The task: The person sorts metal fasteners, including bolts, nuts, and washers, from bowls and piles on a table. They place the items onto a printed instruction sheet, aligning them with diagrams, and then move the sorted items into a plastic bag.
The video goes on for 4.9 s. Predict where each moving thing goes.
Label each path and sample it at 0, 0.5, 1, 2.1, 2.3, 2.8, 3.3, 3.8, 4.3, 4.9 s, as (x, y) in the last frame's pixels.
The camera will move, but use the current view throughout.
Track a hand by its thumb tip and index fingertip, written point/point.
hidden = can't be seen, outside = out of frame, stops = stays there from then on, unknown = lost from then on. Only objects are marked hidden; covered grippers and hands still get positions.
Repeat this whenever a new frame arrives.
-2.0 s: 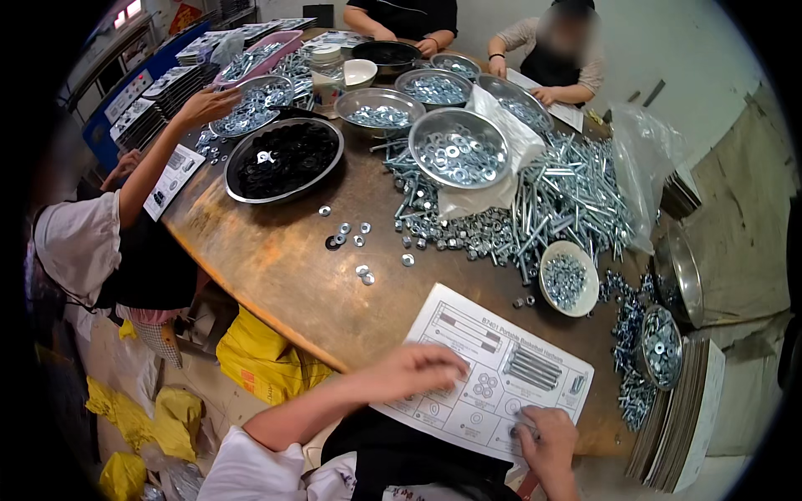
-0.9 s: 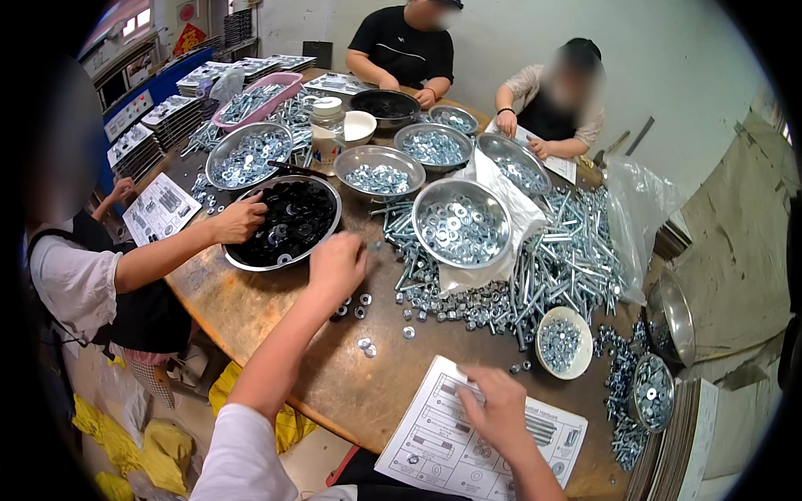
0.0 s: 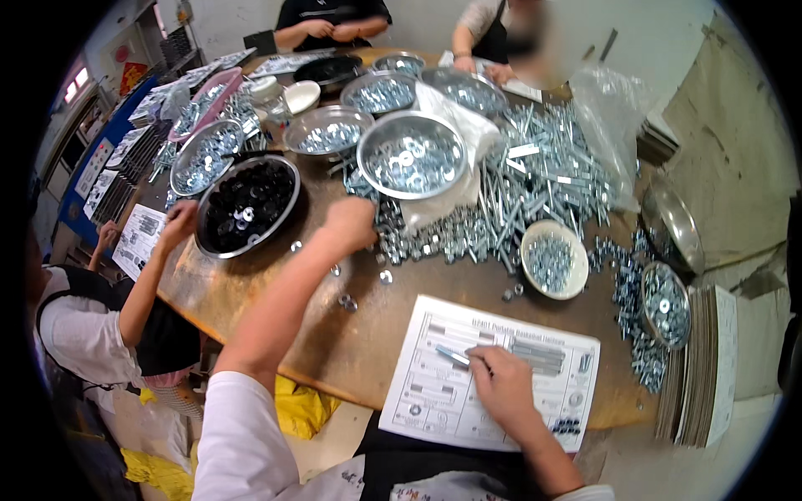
medium steel bolt: (455, 357) (445, 392) (441, 393) (428, 390) stops
bunch of silver hex nuts: hidden hidden hidden hidden hidden hidden hidden (483, 306) (486, 378) (483, 377)
left hand: (366, 233)/(362, 225) (399, 349)/(416, 344) (414, 394)/(423, 378) (391, 268)/(388, 255) (394, 278)/(394, 274) (382, 265)/(388, 250) (383, 277)/(388, 255) (375, 271)/(376, 261) (393, 276)/(389, 262) (369, 287)/(365, 276)
right hand: (474, 359)/(472, 354) (459, 402)/(463, 390) (453, 405)/(462, 397) (494, 297)/(487, 282) (516, 307)/(511, 281) (500, 296)/(497, 277) (503, 299)/(502, 284) (482, 313)/(484, 299) (487, 387)/(491, 376) (405, 280)/(407, 272)

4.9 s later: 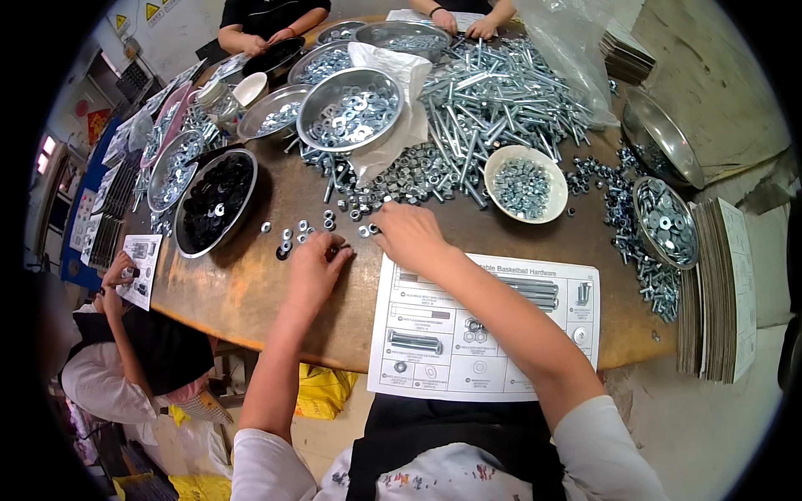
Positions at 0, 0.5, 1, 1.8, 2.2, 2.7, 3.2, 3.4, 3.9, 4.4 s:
small bunch of steel washers: (320, 269) (320, 269) (320, 269) (320, 269) (327, 274) (336, 281) (324, 279) stops
left hand: (346, 252)/(340, 242) (434, 331)/(442, 313) (459, 351)/(455, 338) (410, 302)/(404, 280) (330, 271)/(326, 260) (329, 271)/(328, 267) (292, 250)/(287, 249) (291, 248)/(287, 248) (291, 251)/(283, 244) (289, 239)/(285, 245)
right hand: (379, 237)/(380, 229) (498, 318)/(494, 309) (488, 351)/(492, 332) (495, 329)/(497, 307) (373, 240)/(374, 233) (341, 270)/(344, 269) (328, 257)/(330, 254) (312, 245)/(320, 244) (335, 271)/(338, 266) (345, 259)/(337, 248)

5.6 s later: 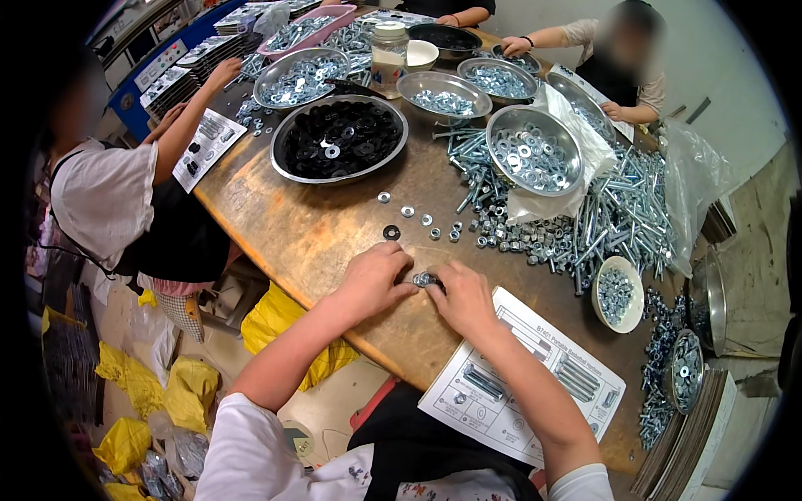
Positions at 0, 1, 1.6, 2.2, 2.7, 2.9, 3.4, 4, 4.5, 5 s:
printed instruction sheet: (524, 380) (524, 380) (524, 380) (524, 380) (524, 380) (524, 380) (530, 393) (528, 388) (487, 380) (378, 335)
small bunch of steel washers: (424, 279) (425, 279) (480, 281) (506, 421) (478, 410) (480, 410) (238, 249) stops
left hand: (411, 281)/(407, 270) (409, 286)/(410, 276) (429, 283)/(420, 275) (466, 388)/(485, 375) (464, 408)/(485, 396) (464, 412)/(482, 399) (403, 376)/(404, 370) (405, 389)/(400, 384) (359, 383)/(355, 367) (260, 303)/(266, 296)
right hand: (430, 287)/(432, 275) (425, 284)/(430, 273) (475, 287)/(477, 274) (490, 422)/(498, 412) (475, 418)/(484, 404) (476, 419)/(486, 407) (627, 397)/(629, 386) (621, 390)/(623, 389) (597, 368)/(594, 366) (520, 321)/(517, 319)

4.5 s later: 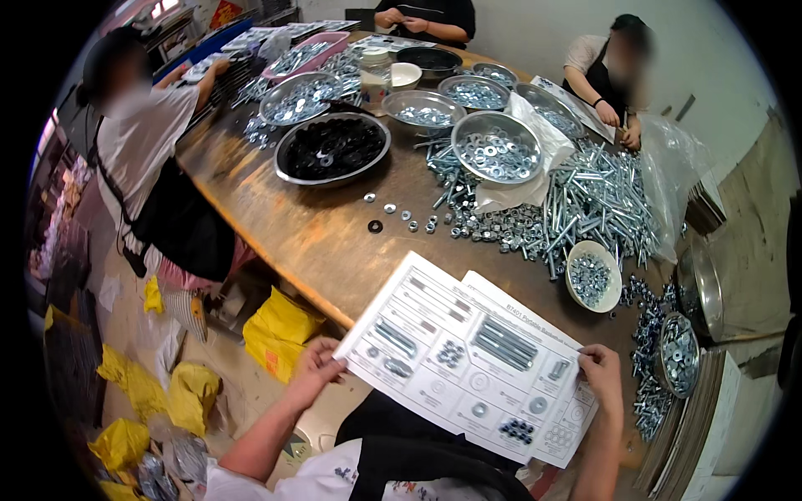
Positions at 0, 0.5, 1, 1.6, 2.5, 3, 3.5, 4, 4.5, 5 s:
printed instruction sheet: (462, 357) (360, 309) (287, 257) (258, 159) stops
bunch of long steel bolts: hidden hidden hidden hidden hidden hidden (541, 219) (550, 354) (527, 364) (536, 367)
bunch of long steel bolts: hidden hidden hidden hidden hidden hidden (584, 212) (585, 344) (538, 355) (559, 357)
left hand: (344, 362)/(342, 348) (261, 290)/(266, 286) (190, 252)/(197, 239) (327, 367)/(331, 385) (557, 235)/(552, 213) (539, 234)/(539, 210) (534, 232)/(542, 209) (553, 357)/(557, 348) (522, 373)/(516, 354) (532, 378)/(525, 366)
right hand: (581, 357)/(579, 356) (497, 307)/(494, 306) (382, 261)/(378, 256) (570, 319)/(564, 329) (597, 328)/(593, 331) (577, 230)/(574, 228) (584, 222)/(589, 216) (584, 354)/(591, 350) (542, 363)/(548, 359) (571, 353)/(573, 348)

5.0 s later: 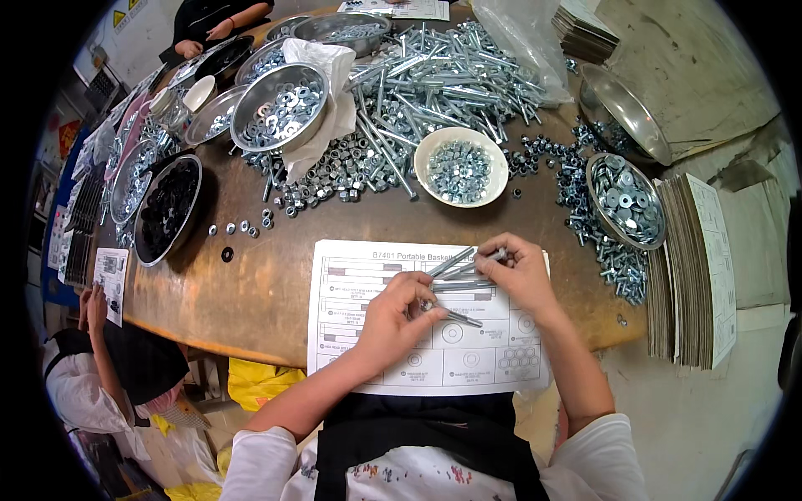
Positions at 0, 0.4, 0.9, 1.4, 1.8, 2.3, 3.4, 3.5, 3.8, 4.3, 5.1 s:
bunch of long steel bolts: (444, 301) (443, 297) (435, 298) (457, 296) (462, 292) (465, 287) (456, 290) (455, 291) (463, 288) (441, 290) (441, 290)
bunch of long steel bolts: (470, 273) (457, 283) (461, 281) (465, 279) (467, 278) (467, 274) (456, 278) (456, 278) (462, 274) (441, 276) (441, 276)
long steel bolt: (392, 165) (392, 165) (386, 157) (473, 296) (469, 289) (469, 282) (456, 286) (456, 286) (465, 283) hidden hidden
left hand: (444, 315)/(431, 306) (444, 316)/(429, 273) (446, 308)/(433, 274) (447, 310)/(437, 269) (446, 305)/(446, 270) (444, 296)/(442, 271) (431, 308)/(433, 269) (431, 307)/(434, 269) (428, 307)/(431, 268) (540, 244)/(547, 225) (553, 176)/(559, 164)
right hand: (478, 264)/(480, 256) (465, 253)/(460, 244) (400, 200)/(400, 170) (511, 305)/(506, 294) (477, 322)/(505, 274) (486, 307)/(500, 256) (489, 303)/(499, 251) (490, 303)/(500, 252) (485, 304)/(494, 258) (590, 277)/(595, 264) (566, 255)/(574, 240)

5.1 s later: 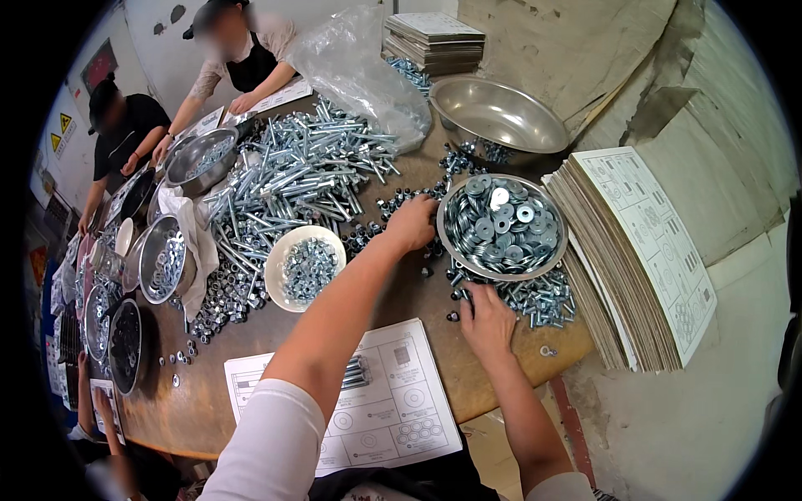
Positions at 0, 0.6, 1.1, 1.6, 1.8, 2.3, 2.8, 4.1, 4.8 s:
pair of short steel bolts: hidden (484, 301) (405, 354) stops
bunch of dark lock nuts: hidden hidden (433, 309) (433, 309) (433, 309) (433, 309) (452, 305) (424, 429) (424, 429)
left hand: (434, 221)/(439, 205) (430, 297)/(425, 279) (409, 370)/(394, 355) (402, 367)/(397, 361) (402, 366)/(396, 360) (403, 350)/(394, 338) (431, 312)/(432, 301) (422, 294)/(420, 282) (429, 288)/(428, 277)
right hand: (466, 302)/(469, 283) (472, 308)/(472, 296) (416, 344)/(415, 336) (412, 342)/(412, 336) (413, 343)/(413, 337) (458, 318)/(456, 309) (456, 315)/(464, 301) (457, 283)/(461, 279) (447, 294)/(452, 286)

